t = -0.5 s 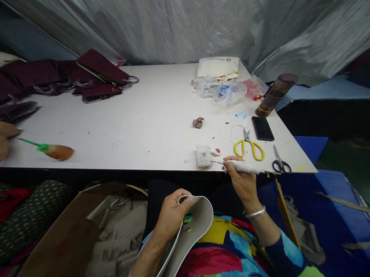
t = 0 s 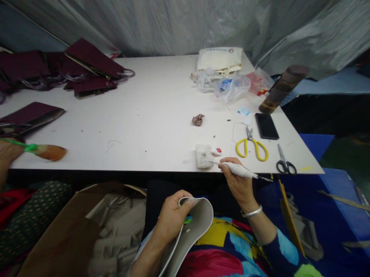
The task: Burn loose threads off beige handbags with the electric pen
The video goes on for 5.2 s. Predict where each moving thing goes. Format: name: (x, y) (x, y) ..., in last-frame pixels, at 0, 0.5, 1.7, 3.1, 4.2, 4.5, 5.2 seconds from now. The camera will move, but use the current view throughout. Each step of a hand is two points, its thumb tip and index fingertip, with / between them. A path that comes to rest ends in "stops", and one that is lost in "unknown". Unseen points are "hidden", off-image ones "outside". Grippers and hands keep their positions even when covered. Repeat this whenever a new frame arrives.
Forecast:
beige handbag: (189, 232) (187, 235) (179, 257) (164, 243) (165, 262) (164, 263) (164, 265)
white wrapped electric pen: (238, 170) (232, 169) (224, 189) (234, 170) (208, 182) (205, 184) (212, 215)
left hand: (194, 201)/(193, 203) (193, 201)/(192, 203) (197, 207)/(196, 207) (179, 195)/(176, 195) (182, 201)/(180, 200) stops
right hand: (221, 164)/(221, 164) (215, 164)/(216, 164) (204, 192)/(205, 196) (217, 164)/(217, 164) (189, 190)/(190, 192) (186, 193)/(189, 194) (189, 215)/(185, 214)

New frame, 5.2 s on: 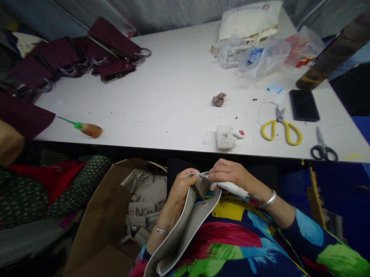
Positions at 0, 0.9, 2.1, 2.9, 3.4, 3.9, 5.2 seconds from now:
beige handbag: (188, 222) (191, 221) (187, 254) (164, 238) (179, 215) outside outside
white wrapped electric pen: (233, 189) (242, 170) (233, 207) (216, 202) (221, 187) (269, 223) (207, 205)
left hand: (202, 176)/(198, 175) (206, 179)/(202, 178) (199, 199)/(198, 188) outside/(163, 270) (170, 267)/(177, 261) unknown
right hand: (210, 187)/(206, 186) (220, 163)/(217, 160) (209, 198)/(211, 192) (199, 193)/(200, 192) (207, 180)/(208, 179) (227, 198)/(230, 190) (194, 197)/(189, 198)

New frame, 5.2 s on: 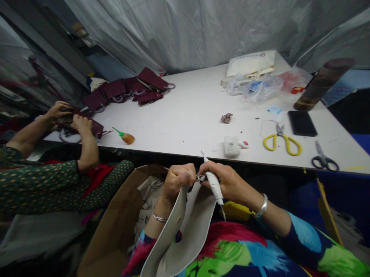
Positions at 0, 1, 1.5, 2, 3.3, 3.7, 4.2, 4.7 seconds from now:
beige handbag: (185, 229) (193, 219) (180, 206) hidden (213, 193) (210, 197) (210, 203) (211, 204)
white wrapped electric pen: (214, 185) (219, 179) (219, 181) (265, 168) (254, 154) (252, 152) (253, 156) (250, 159)
left hand: (191, 172)/(185, 190) (205, 178)/(205, 174) (181, 169)/(180, 170) unknown
right hand: (204, 182)/(201, 177) (205, 172)/(209, 170) (203, 173)/(204, 166) (245, 158)/(240, 160) (237, 147)/(240, 149) (236, 146)/(239, 148) (235, 157)/(235, 163) (231, 161)/(234, 168)

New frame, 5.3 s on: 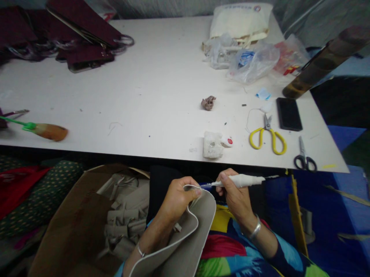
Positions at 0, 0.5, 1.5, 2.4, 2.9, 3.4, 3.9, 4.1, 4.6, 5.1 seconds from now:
beige handbag: (184, 237) (171, 236) (161, 254) (162, 259) (161, 259) (165, 262) (168, 253) (176, 240) (183, 225) (184, 214)
white wrapped electric pen: (243, 181) (250, 166) (218, 174) (210, 176) (235, 209) (222, 199) (222, 209) (252, 197) (230, 150) (237, 154)
left hand: (203, 192)/(198, 194) (184, 189)/(179, 189) (186, 195)/(180, 196) (185, 196)/(181, 195) (184, 194)/(179, 195) (187, 202)/(184, 197) (188, 203)/(183, 200) (189, 201)/(182, 200) (191, 196)/(185, 200) (189, 189)/(184, 196)
right hand: (222, 173)/(219, 183) (227, 154)/(228, 159) (198, 177)/(200, 183) (189, 182)/(192, 185) (201, 209)/(196, 199) (201, 189)/(197, 186) (204, 195)/(199, 186) (231, 182)/(225, 170) (228, 146)/(227, 137) (236, 148)/(232, 141)

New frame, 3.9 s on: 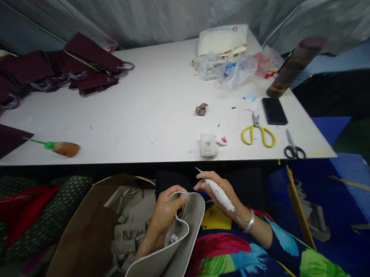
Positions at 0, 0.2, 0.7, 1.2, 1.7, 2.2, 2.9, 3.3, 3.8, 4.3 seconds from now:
beige handbag: (176, 240) (183, 229) (188, 215) (188, 206) (186, 203) stops
white wrapped electric pen: (220, 195) (244, 182) (226, 146) (232, 149) (228, 163) stops
small white bottle with red label: (221, 142) (221, 142) (221, 140) (223, 139) (216, 150) stops
left hand: (191, 195)/(186, 195) (191, 193)/(186, 195) (193, 189)/(188, 194) (191, 183)/(187, 191) (188, 182)/(185, 190) stops
right hand: (202, 184)/(198, 178) (225, 171)/(220, 162) (224, 143)/(221, 135) (230, 144)/(226, 138) (221, 155)/(218, 152) (222, 154)/(219, 153) (225, 154)/(219, 154) (224, 154)/(218, 153) (224, 153)/(218, 153) (227, 153)/(218, 153)

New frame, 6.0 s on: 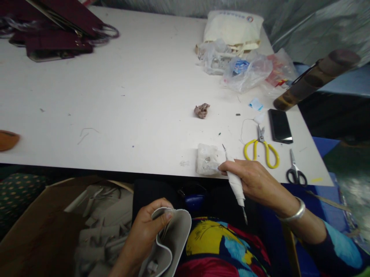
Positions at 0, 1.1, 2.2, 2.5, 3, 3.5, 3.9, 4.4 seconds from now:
beige handbag: (171, 244) (170, 242) (172, 253) (162, 271) outside outside stops
white wrapped electric pen: (235, 185) (229, 169) (251, 182) (251, 184) (224, 201) (221, 203) (223, 203) (218, 203)
small white bottle with red label: (219, 168) (220, 157) (223, 161) stops
left hand: (174, 212)/(170, 217) (175, 212)/(170, 216) (179, 214)/(174, 216) (181, 216)/(177, 218) (185, 221)/(184, 221) (185, 222)/(184, 222) stops
right hand: (231, 174)/(224, 176) (222, 163)/(222, 154) (226, 174)/(223, 170) (225, 175)/(225, 172) (198, 205)/(197, 209) (196, 209)/(196, 212) (198, 210)/(199, 214) (194, 210)/(195, 213)

